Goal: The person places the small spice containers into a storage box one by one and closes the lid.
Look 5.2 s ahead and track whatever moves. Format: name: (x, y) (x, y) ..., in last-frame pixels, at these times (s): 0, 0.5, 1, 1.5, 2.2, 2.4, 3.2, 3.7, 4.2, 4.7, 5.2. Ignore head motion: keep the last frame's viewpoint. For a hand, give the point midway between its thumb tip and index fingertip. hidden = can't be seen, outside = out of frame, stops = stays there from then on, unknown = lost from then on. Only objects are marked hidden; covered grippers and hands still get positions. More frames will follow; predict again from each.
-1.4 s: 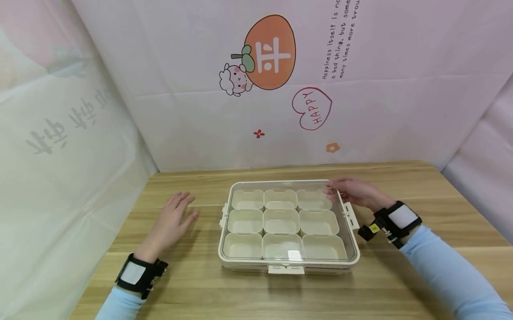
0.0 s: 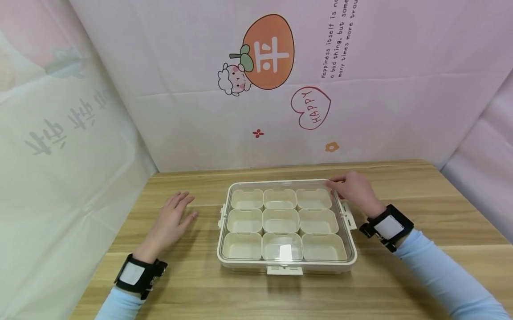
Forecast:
clear storage box lid with white latches: (285, 220) (284, 222) (285, 222) (285, 222) (292, 219) stops
right hand: (331, 183) (336, 189) (336, 204) (336, 206) (340, 200) (341, 198) (355, 205) (353, 209) (350, 210) stops

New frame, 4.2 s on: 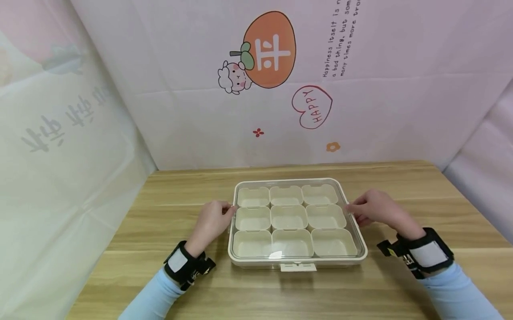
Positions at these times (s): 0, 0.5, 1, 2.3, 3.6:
left hand: (242, 210) (242, 208) (241, 208) (259, 217) (308, 261)
right hand: (352, 211) (350, 211) (349, 211) (357, 187) (292, 183)

